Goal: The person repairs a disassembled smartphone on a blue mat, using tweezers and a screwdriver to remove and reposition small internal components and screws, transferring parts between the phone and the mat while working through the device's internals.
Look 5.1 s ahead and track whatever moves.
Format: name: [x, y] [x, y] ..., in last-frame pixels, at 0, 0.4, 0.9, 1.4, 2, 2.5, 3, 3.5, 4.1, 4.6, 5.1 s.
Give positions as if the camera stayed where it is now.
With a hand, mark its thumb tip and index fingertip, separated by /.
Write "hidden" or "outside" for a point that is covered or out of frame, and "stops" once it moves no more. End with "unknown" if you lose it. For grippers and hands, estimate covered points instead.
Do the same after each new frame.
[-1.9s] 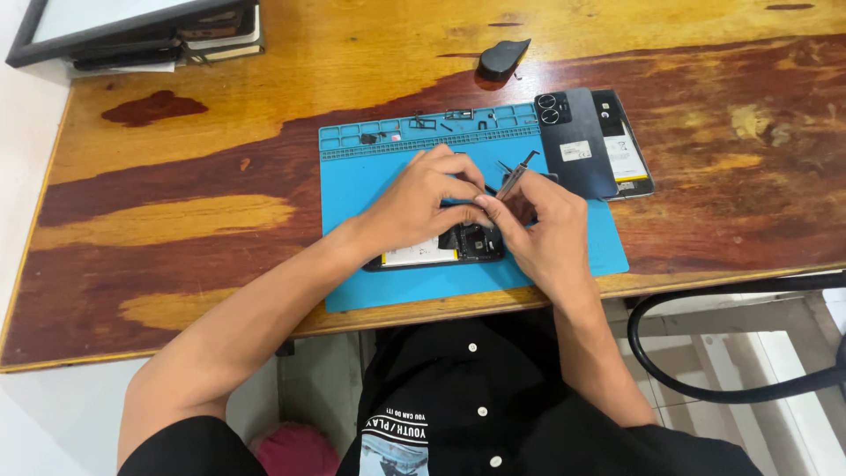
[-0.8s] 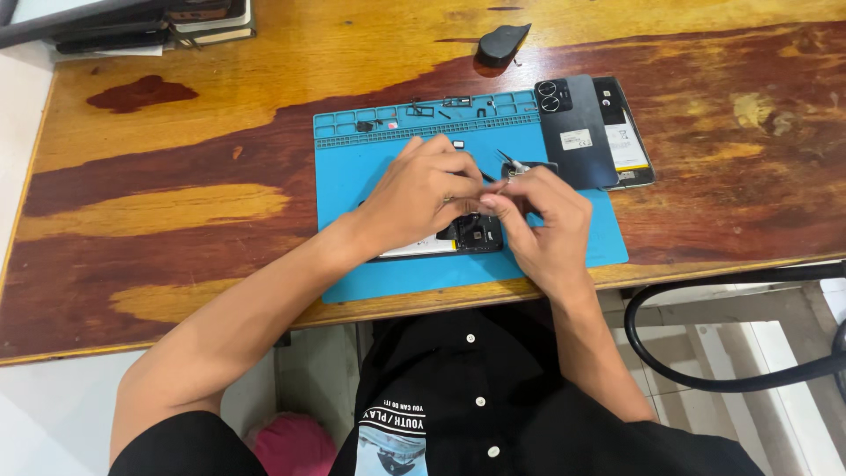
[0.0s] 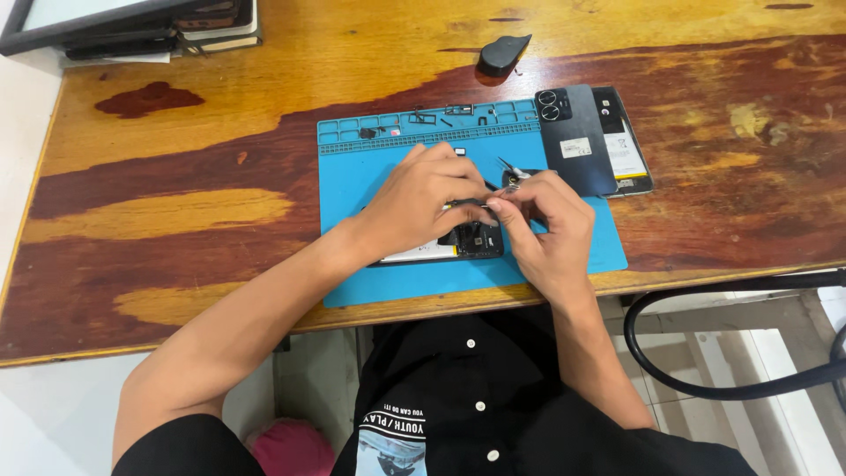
thin metal screwdriver: [502, 193] [509, 199] [512, 201] [524, 198] [542, 195] [548, 195] [545, 207] [535, 208] [537, 207] [542, 214] [504, 237]
left hand: [481, 223]/[483, 204] [483, 226]/[482, 212] [419, 149]/[421, 147] [415, 165]/[418, 154] [414, 134]/[404, 138] [447, 152]/[441, 159] [455, 153]/[453, 176] [460, 157]/[451, 182] [461, 162]/[457, 184] [464, 175]/[462, 188] [420, 205]/[418, 223]
right hand: [490, 196]/[499, 192] [485, 202]/[504, 204] [485, 206]/[499, 203] [496, 199]/[507, 199] [520, 189]/[526, 193] [534, 189]/[533, 180] [531, 201]/[528, 187] [522, 201]/[520, 189] [524, 201]/[522, 187] [517, 206]/[520, 193] [471, 231]/[464, 220]

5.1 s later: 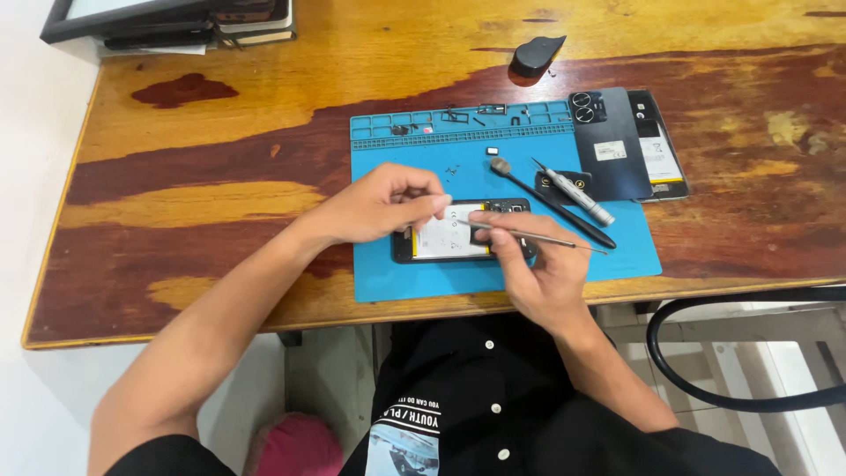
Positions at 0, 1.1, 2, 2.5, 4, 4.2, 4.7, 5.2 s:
thin metal screwdriver: [529, 235] [536, 257] [477, 262] [474, 263] [426, 235] [416, 237] [416, 243] [423, 237]
left hand: [445, 203]/[442, 220] [454, 201]/[442, 229] [416, 251]/[414, 270] [419, 246]/[384, 275] [404, 267]/[413, 259] [405, 264]/[416, 258] [406, 266]/[411, 259] [405, 258]/[417, 248]
right hand: [496, 229]/[489, 217] [506, 240]/[505, 228] [450, 265]/[449, 258] [448, 265]/[449, 258] [410, 257]/[419, 246] [398, 259]/[420, 245] [408, 257]/[414, 251] [402, 259]/[423, 246]

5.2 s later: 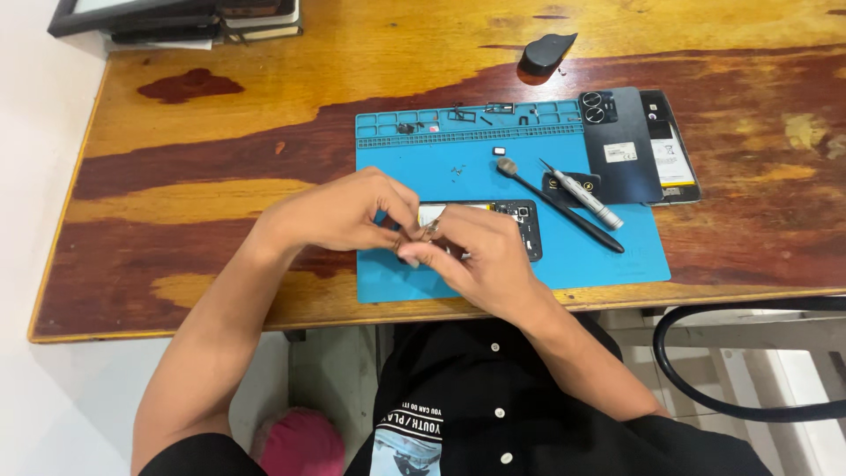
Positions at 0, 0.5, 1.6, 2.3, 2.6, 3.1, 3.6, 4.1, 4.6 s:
thin metal screwdriver: [427, 234] [419, 233] [416, 235] [417, 242] [417, 246] [417, 246] [412, 246] [414, 247] [413, 259]
left hand: [408, 254]/[420, 245] [406, 259]/[405, 248] [403, 251]/[413, 240] [397, 256]/[407, 246] [390, 255]/[408, 243] [396, 252]/[407, 246] [400, 251]/[408, 247] [401, 257]/[411, 248] [414, 168]/[419, 154]
right hand: [406, 255]/[426, 243] [407, 253]/[412, 246] [406, 249]/[409, 235] [397, 257]/[420, 252] [397, 256]/[419, 251] [399, 261]/[407, 241] [400, 263]/[402, 244] [400, 263]/[405, 247] [398, 270]/[414, 254]

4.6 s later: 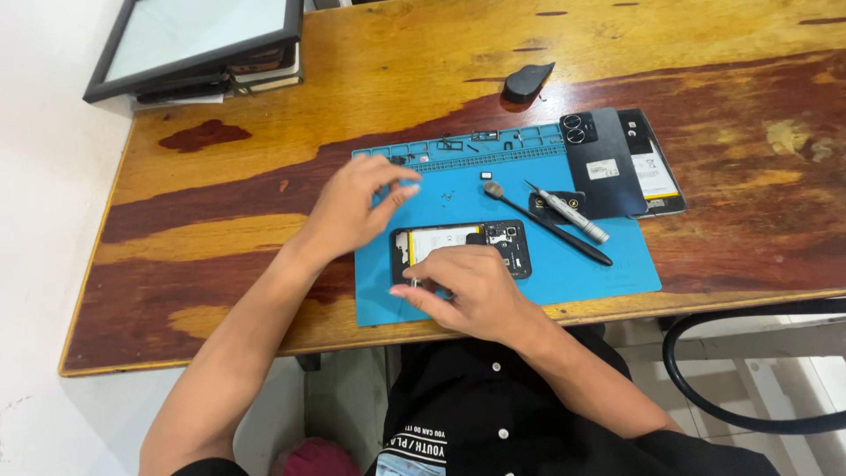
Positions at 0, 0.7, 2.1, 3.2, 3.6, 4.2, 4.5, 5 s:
thin metal screwdriver: [414, 283] [399, 306] [461, 227] [468, 227] [451, 232] [455, 228] [464, 226] [477, 224]
left hand: [412, 195]/[416, 181] [415, 191]/[416, 179] [400, 172]/[407, 195] [411, 186]/[407, 202] [403, 212]/[408, 229] [403, 244]/[411, 228] [405, 238]/[408, 231] [405, 202]/[394, 200]
right hand: [399, 295]/[414, 279] [388, 311]/[402, 293] [454, 228]/[450, 207] [457, 227]/[452, 210] [437, 235]/[437, 229] [446, 228]/[443, 220] [451, 225]/[448, 216] [465, 222]/[461, 210]

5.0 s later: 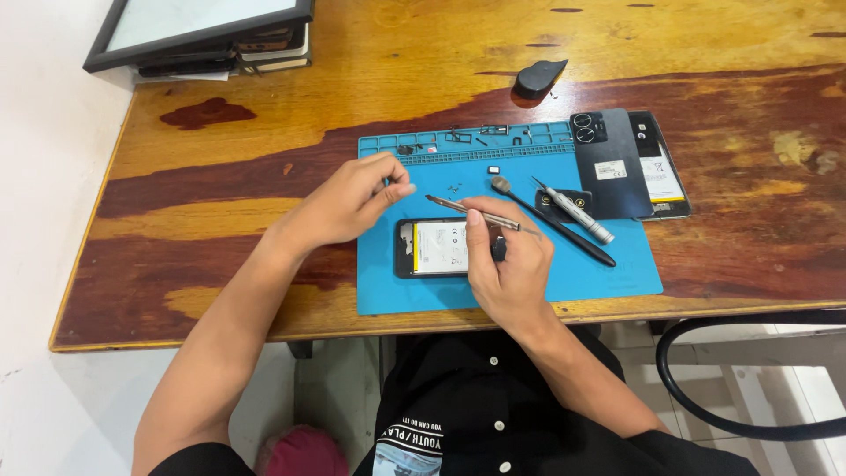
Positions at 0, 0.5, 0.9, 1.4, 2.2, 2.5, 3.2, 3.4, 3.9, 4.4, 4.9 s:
thin metal screwdriver: [482, 216] [474, 219] [474, 218] [463, 219] [453, 223] [441, 217] [404, 186] [400, 186] [396, 176] [402, 183] [407, 178]
left hand: [410, 191]/[400, 189] [413, 173]/[411, 195] [418, 180]/[413, 201] [400, 219]/[418, 213] [395, 221]/[419, 219] [399, 228]/[422, 216] [411, 214]/[413, 203] [414, 205]/[421, 201] [413, 202]/[418, 198] [415, 202]/[417, 198] [411, 206]/[411, 199]
right hand: [471, 213]/[468, 201] [462, 217]/[458, 199] [462, 216]/[456, 199] [451, 220]/[448, 210] [440, 226]/[439, 224] [430, 220]/[436, 214] [389, 198]/[407, 186] [371, 188]/[385, 177] [382, 190]/[391, 185] [383, 186]/[399, 183] [385, 183]/[412, 180]

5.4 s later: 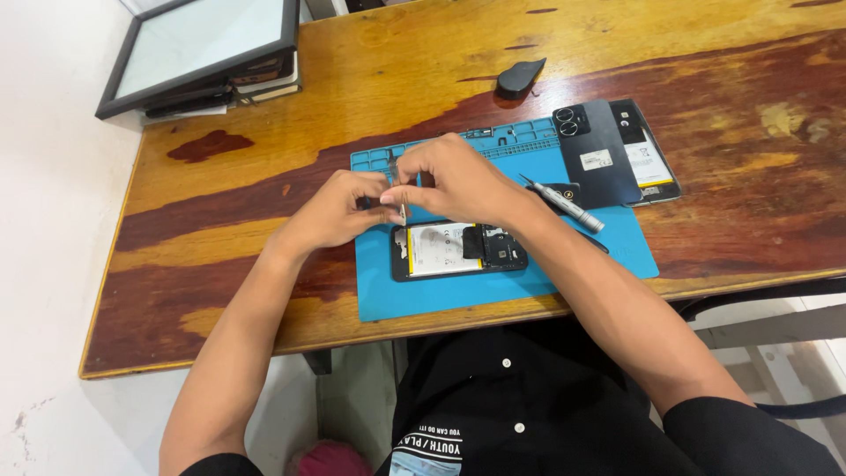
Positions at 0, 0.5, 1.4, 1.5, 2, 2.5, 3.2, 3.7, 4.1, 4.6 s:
thin metal screwdriver: [399, 189] [401, 189] [450, 104] [453, 99] [460, 100] [460, 102] [437, 114] stops
left hand: [410, 216]/[408, 210] [414, 216]/[413, 208] [442, 207]/[437, 201] [436, 214]/[434, 203] [449, 214]/[445, 206] [457, 210]/[453, 205] [408, 131]/[404, 137] [412, 124]/[411, 136] [402, 113]/[405, 131] [391, 101]/[398, 138]
right hand: [382, 202]/[410, 194] [384, 204]/[400, 196] [434, 97]/[461, 114] [438, 94]/[463, 112] [447, 94]/[471, 113] [443, 100]/[469, 117] [426, 112]/[431, 111] [427, 114]/[430, 115] stops

